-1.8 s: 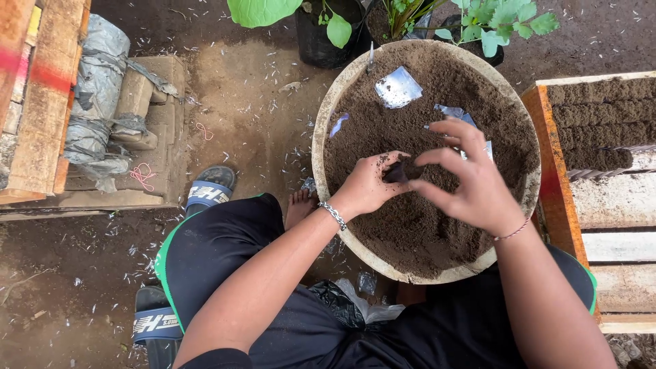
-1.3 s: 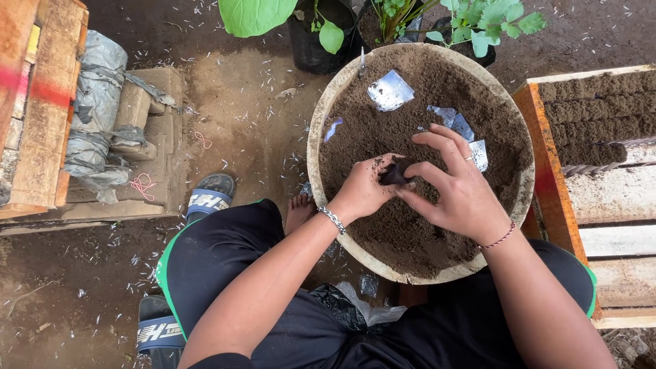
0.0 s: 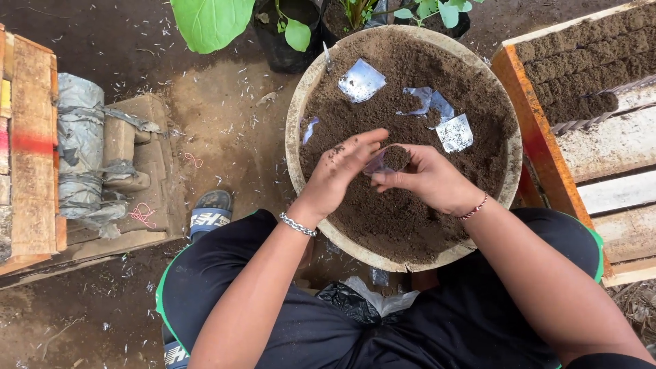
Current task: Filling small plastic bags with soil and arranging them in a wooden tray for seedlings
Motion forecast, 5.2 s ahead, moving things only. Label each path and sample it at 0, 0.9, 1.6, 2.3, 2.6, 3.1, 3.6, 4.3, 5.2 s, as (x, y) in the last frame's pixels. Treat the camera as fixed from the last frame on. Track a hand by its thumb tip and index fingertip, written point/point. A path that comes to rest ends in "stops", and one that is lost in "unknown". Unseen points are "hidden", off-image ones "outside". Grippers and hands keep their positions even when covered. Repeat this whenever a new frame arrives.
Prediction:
small plastic seedling bag: (390, 161) (369, 149) (395, 164) (398, 173) (394, 153) (420, 150) (649, 90) (627, 99) (615, 103)
left hand: (369, 151)/(387, 132) (388, 163)/(381, 136) (406, 177)/(404, 154) (414, 178)/(414, 156) (407, 164)/(404, 140) (409, 138)/(418, 128) (412, 167)/(397, 150) (411, 174)/(404, 149) (425, 202)/(422, 168)
right hand: (378, 182)/(367, 170) (361, 199)/(359, 171) (437, 89)/(424, 104) (443, 83)/(430, 94) (428, 152)/(421, 139) (399, 170)/(395, 161) (619, 93)/(624, 91) (626, 105)/(629, 88) outside/(646, 109)

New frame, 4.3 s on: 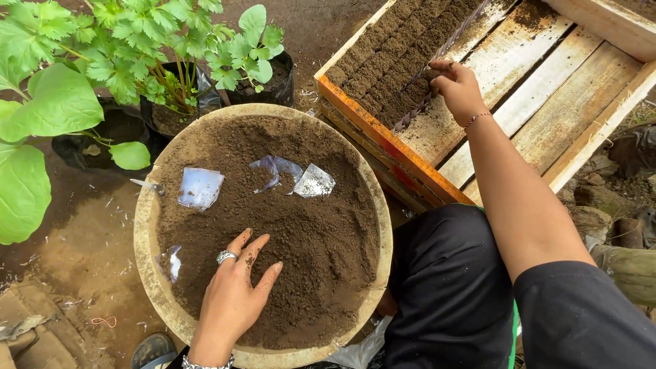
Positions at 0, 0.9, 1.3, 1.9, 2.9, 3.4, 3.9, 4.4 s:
small plastic seedling bag: (314, 182) (314, 182) (314, 182) (314, 182) (314, 182) (314, 182) (309, 186) (295, 212)
left hand: (279, 263)/(267, 235) (302, 291)/(288, 249) (304, 271)/(287, 224) (312, 251)/(297, 209) (316, 260)/(304, 217) (297, 257)/(287, 215) (217, 208)/(196, 172) (272, 213)/(257, 176)
right hand: (434, 82)/(428, 67) (459, 90)/(443, 87) (415, 140)/(397, 135) (429, 130)/(412, 119) (444, 121)/(431, 100) (437, 107)/(439, 97) (316, 188)/(310, 157) (288, 207)/(280, 198)

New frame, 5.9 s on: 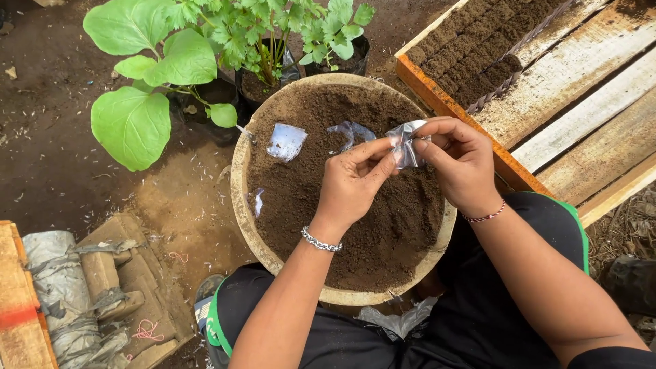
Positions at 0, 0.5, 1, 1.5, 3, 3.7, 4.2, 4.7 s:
small plastic seedling bag: (408, 144) (340, 135) (317, 172) (369, 198) (366, 203) (339, 182) (343, 195) (304, 184)
left hand: (396, 157)/(398, 141) (336, 149)/(333, 127) (315, 182)/(317, 164) (367, 199)/(360, 195) (372, 208)/(365, 191) (337, 189)/(332, 172) (354, 211)/(347, 184) (320, 196)/(305, 171)
right hand: (417, 141)/(422, 133) (362, 207)/(372, 187) (350, 206)/(346, 197) (346, 130)/(354, 142) (363, 133)/(358, 161) (341, 189)/(332, 168) (334, 200)/(326, 194) (336, 260)/(334, 238)

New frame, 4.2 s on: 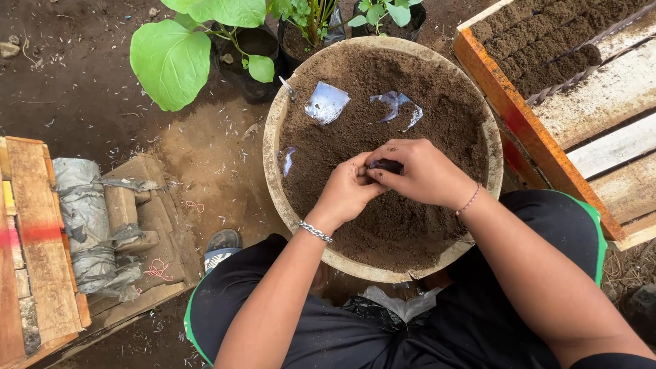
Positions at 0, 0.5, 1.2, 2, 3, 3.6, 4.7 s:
small plastic seedling bag: (382, 168) (338, 151) (384, 180) (374, 161) outside (653, 24) (593, 48)
small plastic seedling bag: (398, 106) (398, 106) (398, 106) (398, 106) (398, 106) (398, 106) (405, 125)
left hand: (390, 187)/(385, 157) (358, 165)/(346, 136) (395, 190)/(394, 168) (386, 174)/(379, 147) (404, 150)/(390, 131) (391, 145)/(380, 132) (386, 131)/(379, 119)
right hand: (374, 171)/(366, 163) (359, 234)/(359, 212) (385, 109)/(389, 119) (391, 184)/(378, 150) (636, 51)/(649, 47) (653, 19)/(615, 28) (420, 120)/(413, 126)

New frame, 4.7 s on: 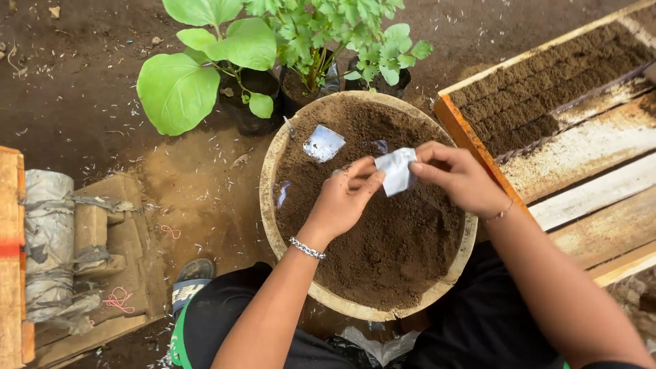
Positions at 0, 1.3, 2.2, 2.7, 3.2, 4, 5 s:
small plastic seedling bag: (396, 171) (384, 183) (389, 183) (377, 190) (386, 187) (338, 194) (371, 219)
left hand: (387, 176)/(378, 164) (372, 185)/(375, 189) (384, 194)/(370, 180) (370, 184)/(365, 173) (383, 192)/(381, 181) (339, 207)/(339, 191) (368, 226)/(363, 218)
right hand: (414, 169)/(407, 173) (392, 182)/(397, 182) (400, 179)/(401, 177) (394, 192)/(396, 185) (402, 184)/(406, 177) (365, 235)/(362, 222) (371, 163)/(374, 181)

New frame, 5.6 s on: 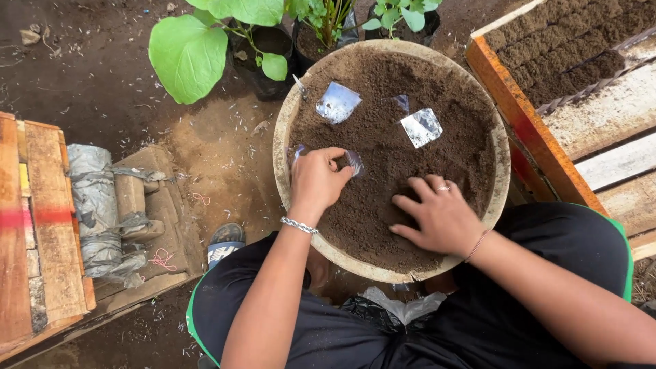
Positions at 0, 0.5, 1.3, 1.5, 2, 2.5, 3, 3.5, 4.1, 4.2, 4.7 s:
small plastic seedling bag: (350, 163) (392, 184) (397, 156) (387, 178) (355, 167) (376, 179) (385, 183) (377, 169) outside outside (646, 47)
left hand: (349, 173)/(346, 157) (399, 194)/(396, 181) (375, 186)/(361, 137) (399, 200)/(397, 171) (371, 183)/(361, 152) (386, 196)/(383, 166) (400, 195)/(396, 169) (390, 182)/(384, 154) (388, 165)/(373, 149) (383, 162)/(369, 148) (385, 153)/(370, 142)
right hand: (396, 229)/(399, 202) (401, 119)/(395, 140) (388, 171)/(383, 160) (384, 184)/(381, 172) (357, 214)/(357, 189) (401, 116)/(396, 123) (399, 110)/(400, 118) (396, 190)/(385, 162) (634, 77)/(636, 69) outside outside/(654, 35)

